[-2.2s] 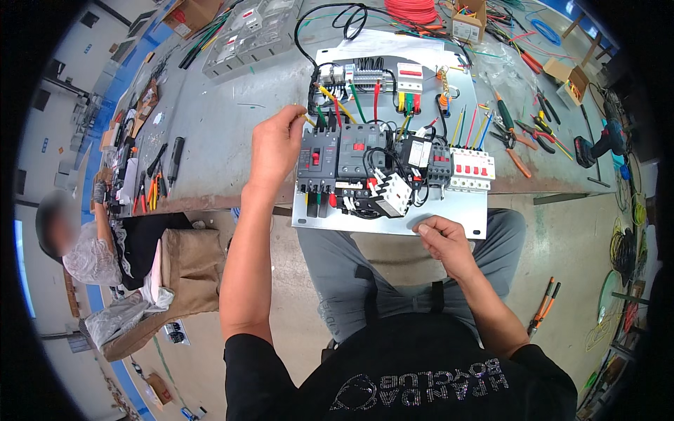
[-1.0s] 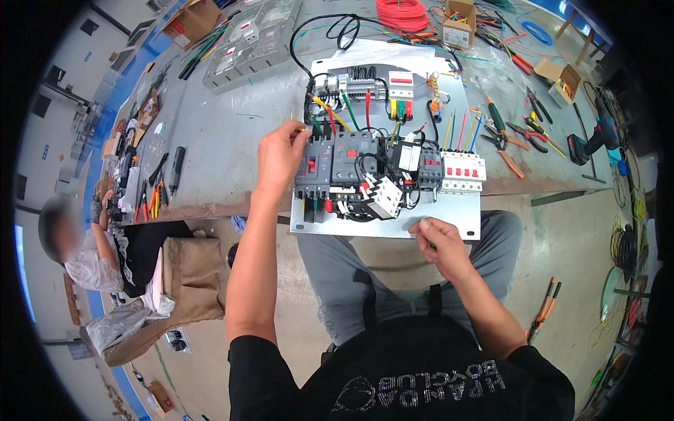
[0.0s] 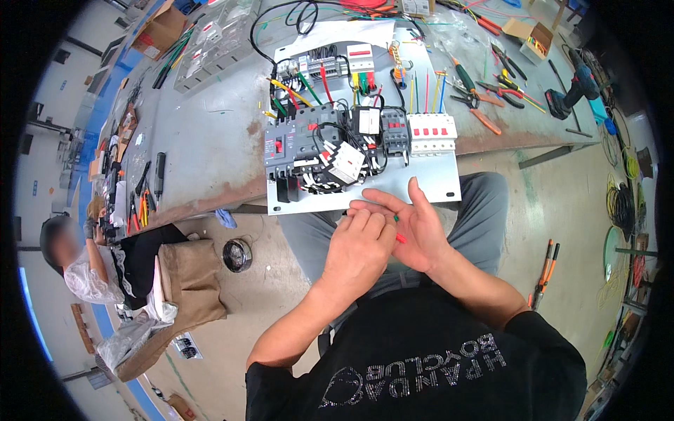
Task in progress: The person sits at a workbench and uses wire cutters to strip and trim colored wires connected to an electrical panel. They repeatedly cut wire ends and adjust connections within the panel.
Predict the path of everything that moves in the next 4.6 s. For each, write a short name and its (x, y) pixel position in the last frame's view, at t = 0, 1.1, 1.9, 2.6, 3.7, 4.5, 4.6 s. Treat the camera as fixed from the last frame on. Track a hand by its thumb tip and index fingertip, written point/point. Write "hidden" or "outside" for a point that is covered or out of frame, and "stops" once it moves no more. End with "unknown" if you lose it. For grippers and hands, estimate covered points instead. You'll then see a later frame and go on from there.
red insulating sleeve: (400, 238) (417, 215) (414, 217) (400, 237) (417, 218) stops
green insulating sleeve: (395, 219) (411, 201) (409, 202) hidden (275, 99) (282, 109) (283, 108)
left hand: (384, 237)/(388, 223) (291, 68)/(291, 66) (306, 80)/(297, 75) (385, 233)/(391, 209) (269, 96)/(269, 90) (279, 100)/(274, 99) (280, 102)/(273, 101)
right hand: (413, 180)/(364, 194) (424, 171)/(393, 182) (421, 172)/(390, 185) (420, 177)/(365, 186) (432, 169)/(390, 178) stops

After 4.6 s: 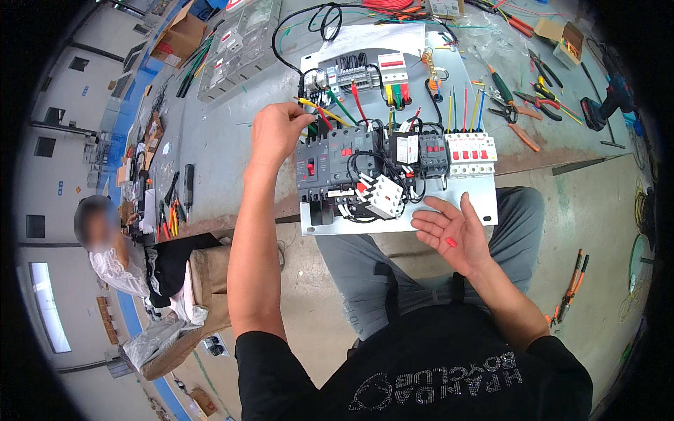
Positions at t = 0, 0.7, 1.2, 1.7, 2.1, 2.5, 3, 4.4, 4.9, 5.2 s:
red insulating sleeve: (451, 242) (442, 258) (379, 224) (314, 103) (313, 104) (318, 110) (319, 118) (326, 121) stops
left hand: (308, 118)/(301, 117) (437, 274)/(444, 251) (376, 235)/(371, 222) (305, 101)/(306, 95) (305, 100)/(304, 96) (309, 103)/(308, 100) (307, 104)/(305, 108) (319, 103)/(311, 110) (314, 114)/(310, 111) (317, 113)/(311, 111)
right hand: (467, 193)/(425, 200) (472, 193)/(409, 206) (473, 208)/(417, 213) (482, 200)/(446, 197) (478, 200)/(444, 197) (476, 202)/(443, 198) (465, 202)/(436, 199) (471, 203)/(441, 199) (465, 209)/(439, 205) (465, 206)/(439, 203)

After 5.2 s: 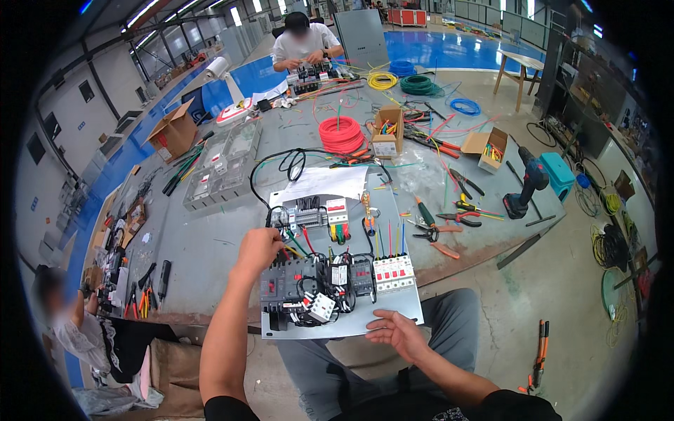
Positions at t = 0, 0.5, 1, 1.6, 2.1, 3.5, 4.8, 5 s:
left hand: (280, 244)/(276, 243) (238, 277)/(230, 264) outside (314, 420)/outside (253, 350)/(261, 345) (252, 353)/(265, 352) (241, 356)/(244, 349) (248, 345)/(248, 332)
right hand: (395, 313)/(375, 314) (386, 371)/(379, 366) (477, 367)/(480, 370) (462, 373)/(468, 372) (449, 313)/(447, 316) (452, 160)/(451, 153) (467, 131)/(467, 141) (478, 148)/(475, 154)

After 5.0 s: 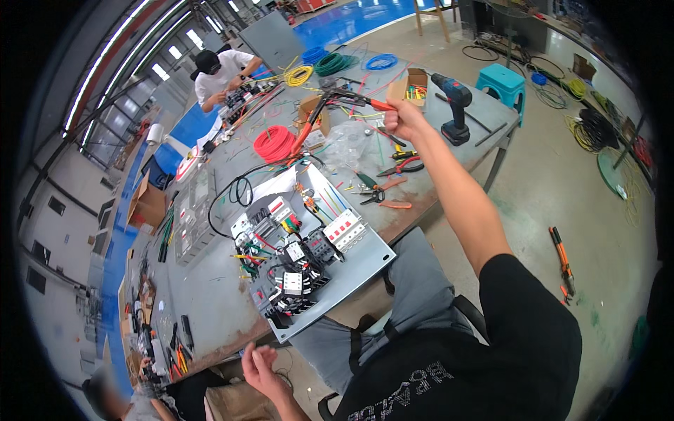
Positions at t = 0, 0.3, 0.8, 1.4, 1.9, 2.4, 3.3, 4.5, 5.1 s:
red-handled crimping tool: (332, 104) (328, 89) (301, 160) (309, 223) (343, 242) (352, 236) (441, 216) (437, 233) (441, 238)
left hand: (253, 353)/(251, 342) (242, 200)/(214, 174) (319, 221)/(327, 229) (302, 290)/(314, 276) (338, 303)/(349, 306) (346, 300)/(350, 293) (352, 277)/(351, 270) (362, 201)/(361, 201) (346, 187)/(345, 182)
right hand: (385, 97)/(384, 104) (393, 114)/(385, 127) (347, 225)/(330, 212) (284, 281)/(274, 275) (324, 274)/(311, 268) (332, 255)/(325, 261) (430, 223)/(426, 225) (430, 245)/(422, 244) (434, 248)/(424, 245)

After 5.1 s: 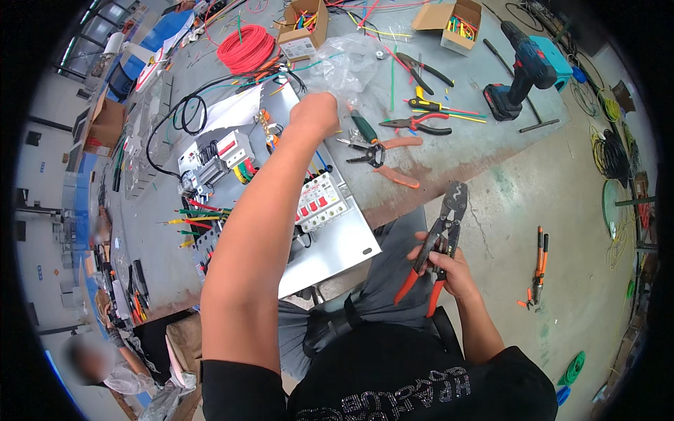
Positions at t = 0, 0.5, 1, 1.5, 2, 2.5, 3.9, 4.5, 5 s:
red-handled crimping tool: (442, 238) (448, 243) (451, 246) (428, 218) (342, 224) (380, 222) (309, 116) (247, 136) (238, 155)
small metal terminal lug: hidden hidden hidden (163, 163) (143, 216) (186, 185) (196, 195) (210, 183) (210, 180)
left hand: (333, 124)/(332, 117) (351, 120)/(352, 111) (351, 103)/(349, 95) (156, 169)/(165, 152) (138, 223)/(144, 208) (178, 190)/(180, 185) (200, 213)/(193, 200) (206, 193)/(212, 178) (207, 191)/(216, 177)
right hand: (431, 254)/(418, 236) (442, 248)/(431, 236) (444, 252)/(433, 232) (409, 256)/(396, 207) (341, 285)/(326, 227) (373, 268)/(363, 238) (341, 178)/(306, 138) (278, 157)/(234, 122) (271, 158)/(226, 138)

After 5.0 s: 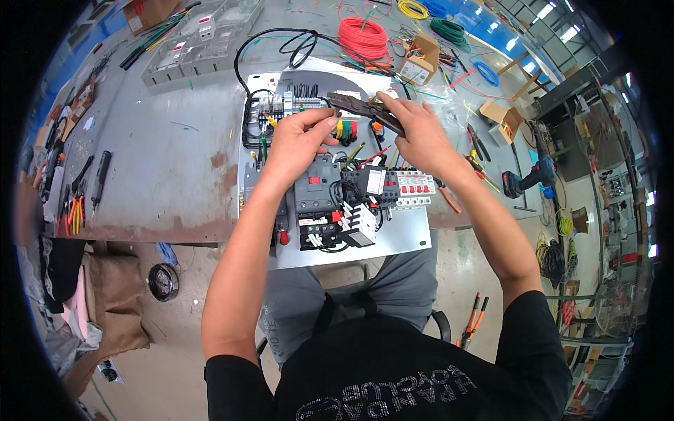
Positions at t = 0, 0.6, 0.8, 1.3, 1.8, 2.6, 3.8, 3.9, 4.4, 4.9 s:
red-handled crimping tool: (377, 114) (371, 121) (371, 123) (367, 124) (366, 123) (367, 123) (364, 129) (364, 132) (364, 132) (369, 128)
small metal terminal lug: (337, 113) (328, 114) (326, 116) (323, 118) (323, 120) hidden hidden hidden hidden hidden
right hand: (403, 136)/(381, 94) (402, 139)/(377, 99) (402, 139)/(377, 99) (400, 138)/(376, 104) (399, 135)/(369, 100) (397, 137)/(364, 100) (396, 143)/(367, 103) (392, 144)/(365, 106) (385, 155)/(352, 108) (388, 146)/(358, 103)

